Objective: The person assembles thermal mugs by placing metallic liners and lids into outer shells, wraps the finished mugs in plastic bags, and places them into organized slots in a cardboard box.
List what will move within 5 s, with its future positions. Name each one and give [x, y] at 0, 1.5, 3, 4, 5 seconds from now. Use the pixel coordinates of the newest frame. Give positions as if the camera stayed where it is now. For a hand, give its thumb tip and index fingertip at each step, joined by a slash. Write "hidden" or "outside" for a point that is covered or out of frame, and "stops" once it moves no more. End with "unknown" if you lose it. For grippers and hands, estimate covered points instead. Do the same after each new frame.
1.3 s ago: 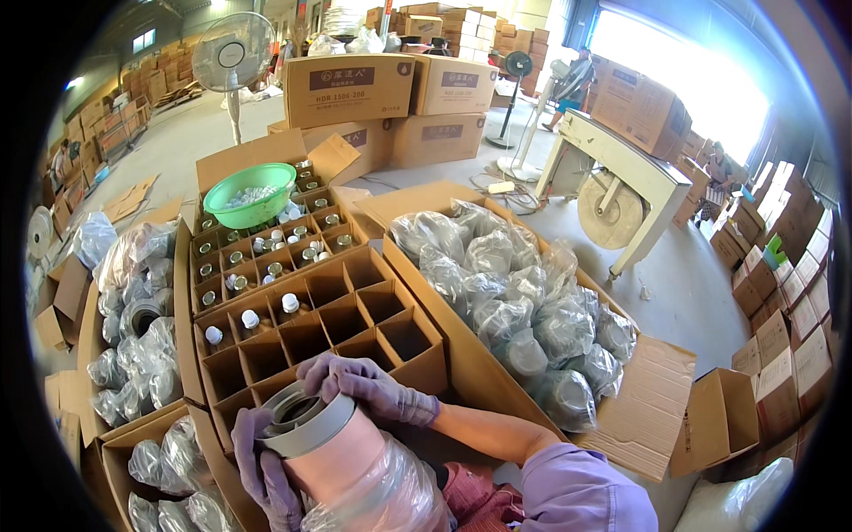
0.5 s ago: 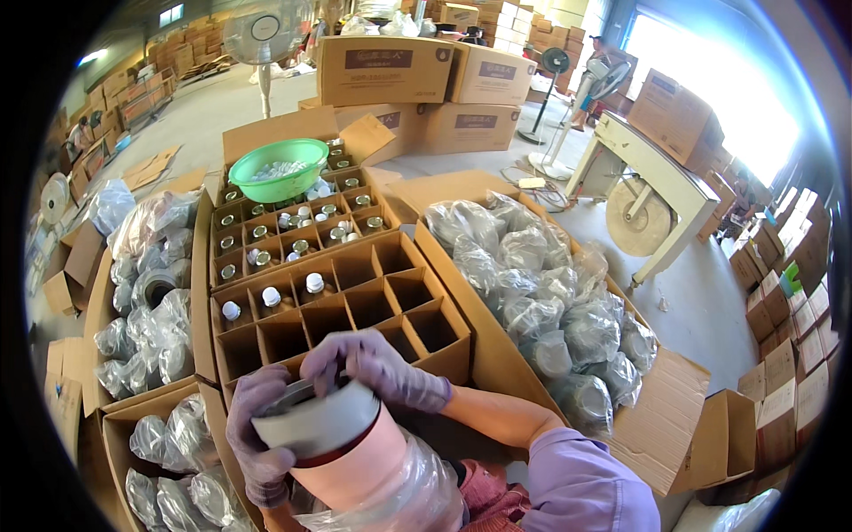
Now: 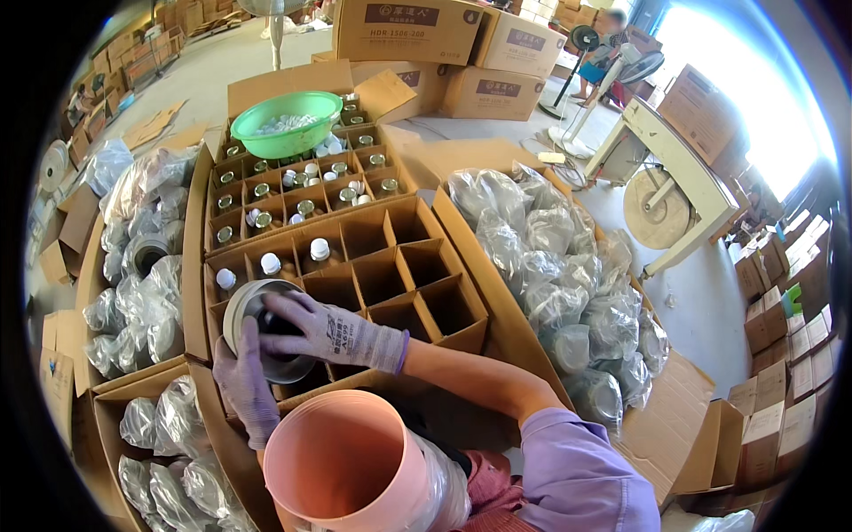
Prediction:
pink thermos shell: [357, 468] [357, 468] [357, 468] [357, 468] [378, 487]
gray threaded thermos lid: [270, 332] [171, 338] [243, 361] [271, 308] [332, 410]
silver thermos liner: [319, 255] [251, 279] [342, 438] [329, 449] hidden
clear plastic bag: [442, 489] [442, 489] [442, 489] [442, 489] outside
left hand: [244, 319]/[241, 318] [263, 292]/[273, 267] [239, 374]/[212, 358] [300, 379]/[244, 330] [288, 427]/[308, 414]
right hand: [292, 351]/[258, 333] [329, 406]/[277, 406] [312, 456]/[341, 398] [319, 295]/[290, 296] [380, 353]/[327, 368]

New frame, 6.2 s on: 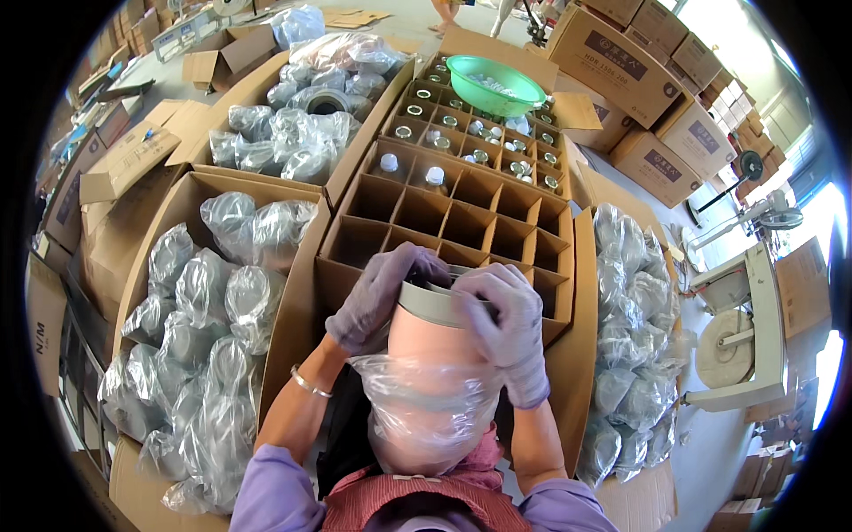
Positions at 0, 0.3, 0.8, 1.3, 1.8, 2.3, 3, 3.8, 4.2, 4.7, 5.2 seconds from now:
pink thermos shell: [434, 379] [444, 400] [439, 376] [440, 386] [445, 380] [450, 379] [435, 371] [436, 387] [457, 386] [470, 391] [383, 323]
gray threaded thermos lid: [442, 295] [465, 293] [453, 287] [467, 307] [484, 294] [503, 304] [450, 295] [440, 301] [458, 283] [541, 299] [264, 285]
clear plastic bag: [429, 412] [441, 427] [427, 411] [433, 424] [437, 412] [441, 413] [425, 412] [430, 420] [439, 409] [471, 386] [365, 324]
left hand: [427, 273]/[436, 274] [500, 308]/[472, 297] [402, 226]/[432, 241] [426, 277]/[434, 286] [473, 265]/[476, 251] [486, 306]/[496, 285] [393, 262]/[423, 236] [416, 317]/[424, 298] [391, 380]/[385, 302] [464, 284]/[484, 210] [282, 348]/[315, 334]
right hand: [461, 300]/[466, 295] [519, 272]/[481, 296] [502, 271]/[488, 287] [503, 319]/[481, 308] [524, 239]/[485, 246] [522, 250]/[474, 267] [462, 284]/[445, 274] [498, 258]/[441, 275] [519, 285]/[488, 265] [541, 348]/[552, 310] [531, 279]/[505, 286]

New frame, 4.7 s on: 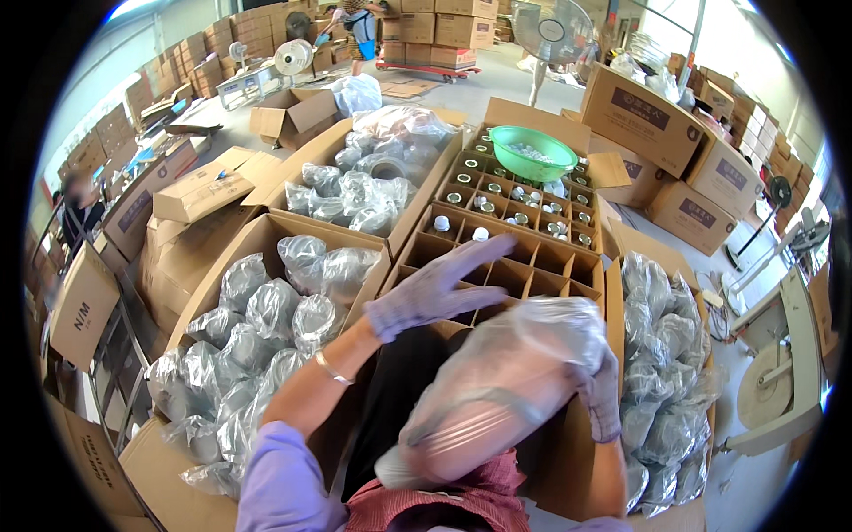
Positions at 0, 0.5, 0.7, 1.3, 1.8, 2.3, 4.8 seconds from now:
pink thermos shell: [495, 396] [433, 342] [355, 289] [244, 250] [275, 265] [269, 260] [269, 260]
gray threaded thermos lid: [562, 330] [332, 309] [230, 296] [209, 245] hidden hidden hidden
clear plastic bag: [495, 388] [418, 340] [346, 291] [237, 252] [270, 257] stops
left hand: [492, 306]/[507, 251] [340, 363]/[370, 356] [271, 342]/[295, 346] [252, 284]/[249, 275] [287, 285]/[288, 283] [326, 293]/[329, 290] [451, 293]/[449, 262]
right hand: [562, 370]/[573, 341] [556, 315]/[535, 325] [470, 223]/[451, 225] [358, 296]/[355, 289] [347, 303]/[347, 292] [357, 298]/[366, 286] [537, 297]/[515, 278]

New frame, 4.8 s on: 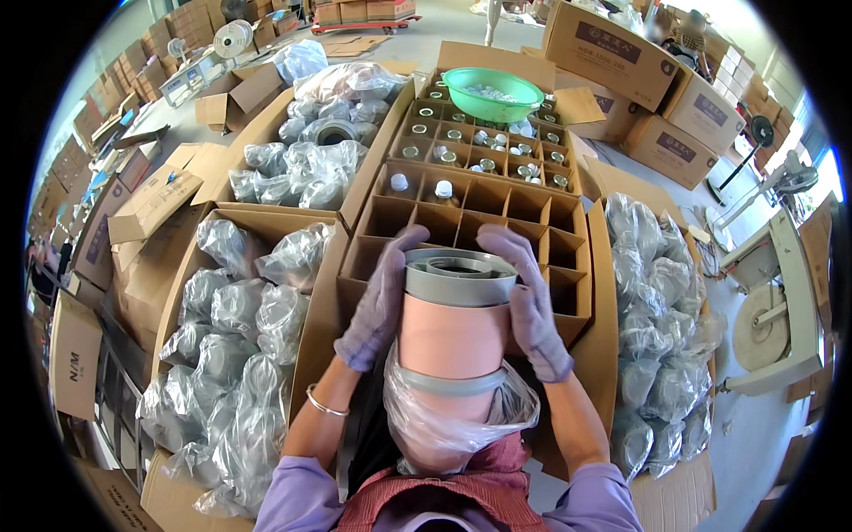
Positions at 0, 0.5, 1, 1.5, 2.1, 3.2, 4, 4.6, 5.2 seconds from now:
gray threaded thermos lid: [459, 277] [469, 277] [435, 211] [432, 226] [394, 202] [343, 281] [398, 229] [426, 214] [460, 177]
silver thermos liner: [443, 194] [443, 194] [443, 194] [443, 194] [450, 187] [450, 285] [440, 316] [456, 300] [456, 300]
left hand: [413, 272]/[408, 233] [409, 294]/[413, 234] [424, 174]/[433, 177] [449, 250]/[440, 214] [382, 213]/[400, 201] [388, 288]/[410, 261] [377, 227]/[373, 218] [419, 183]/[407, 180] [464, 216]/[423, 163]
right hand: [517, 264]/[489, 241] [552, 271]/[516, 239] [463, 226]/[448, 201] [456, 213]/[423, 220] [449, 180]/[459, 163] [472, 285]/[450, 254] [439, 333]/[453, 297] [443, 250]/[429, 209] [449, 198]/[463, 175]

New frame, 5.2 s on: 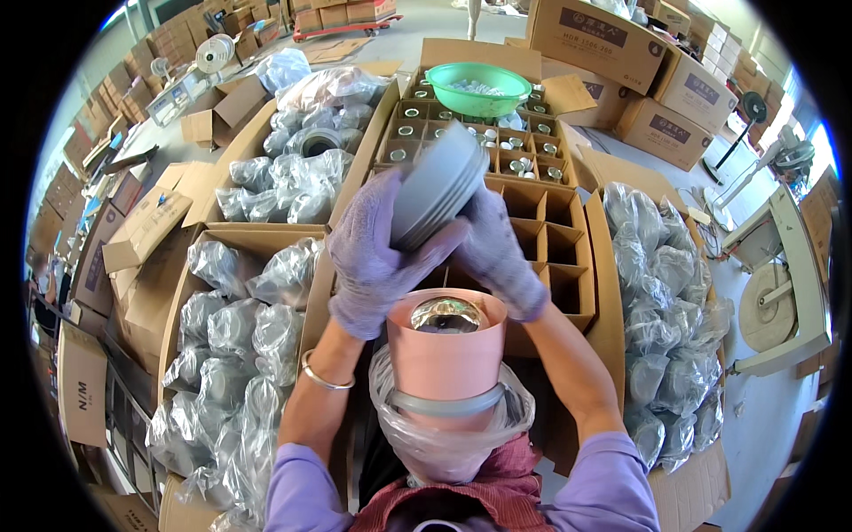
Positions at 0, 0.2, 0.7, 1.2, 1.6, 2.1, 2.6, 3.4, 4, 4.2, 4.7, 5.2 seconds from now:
pink thermos shell: [446, 372] [446, 372] [444, 385] [446, 388] [447, 376] [461, 387] [450, 408] [476, 392] [484, 398] [485, 387] [424, 393] [440, 386]
gray threaded thermos lid: [437, 186] [427, 242] [445, 308] [456, 310] [436, 298] [456, 296] [447, 335] [499, 313] [510, 324] [498, 312] [428, 303] [493, 262]
clear plastic bag: [449, 439] [449, 439] [446, 440] [448, 443] [446, 438] [451, 444] [453, 456] [447, 433] [459, 446] [463, 442] [416, 415] [438, 377]
left hand: [446, 228]/[396, 175] [417, 282]/[406, 224] [396, 291]/[425, 298] [423, 300]/[440, 304] [391, 250]/[433, 285] [496, 300]/[483, 275] [464, 311]/[474, 287] [492, 460]/[459, 394] [479, 444]/[440, 378] [475, 428]/[436, 362] [360, 337]/[357, 328] [366, 400]/[367, 365]
right hand: [428, 209]/[444, 181] [518, 239]/[502, 229] [500, 309]/[476, 284] [520, 295]/[470, 285] [465, 291]/[469, 290] [501, 256]/[462, 279] [472, 398]/[472, 357] [501, 334]/[515, 304] [514, 353]/[516, 328] [497, 332]/[496, 315] [524, 294]/[457, 284] [517, 299]/[533, 286]

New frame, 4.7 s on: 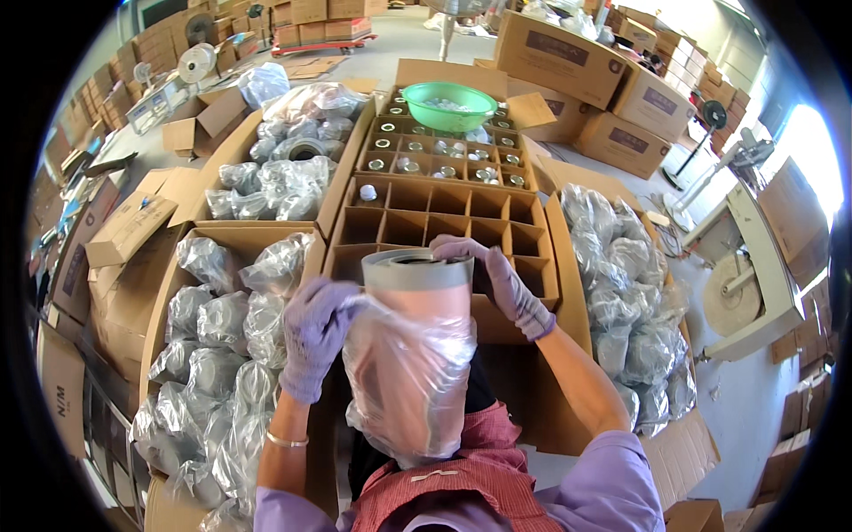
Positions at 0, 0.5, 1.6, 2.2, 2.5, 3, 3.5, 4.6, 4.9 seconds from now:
pink thermos shell: [415, 352] [426, 357] [236, 278] [241, 273] stops
gray threaded thermos lid: [417, 270] [468, 243] hidden hidden hidden hidden hidden hidden hidden
clear plastic bag: [410, 372] [424, 346] [230, 274] [235, 267] stops
pink thermos shell: [280, 266] [280, 266] [285, 268] [284, 274] [279, 269] [265, 268] [417, 331] [426, 331] [431, 329]
gray threaded thermos lid: hidden hidden hidden hidden hidden hidden [410, 255] [421, 263] [431, 259]
clear plastic bag: [277, 262] [277, 262] [283, 264] [284, 268] [274, 262] [238, 276] [400, 296] [437, 374] [440, 378]
left hand: [359, 301]/[356, 292] [355, 379]/[357, 344] [258, 294]/[262, 297] [286, 313]/[286, 308] [277, 299]/[277, 294] [272, 331]/[270, 314] [310, 243]/[324, 237] [394, 265]/[389, 233] [385, 266]/[394, 234]
right hand: [498, 254]/[440, 258] [491, 272]/[503, 265] [298, 288]/[285, 269] [303, 276]/[292, 259] [348, 272]/[339, 253] [396, 186]/[364, 204] [441, 320]/[462, 229] [474, 258]/[444, 232] [492, 257]/[460, 233]

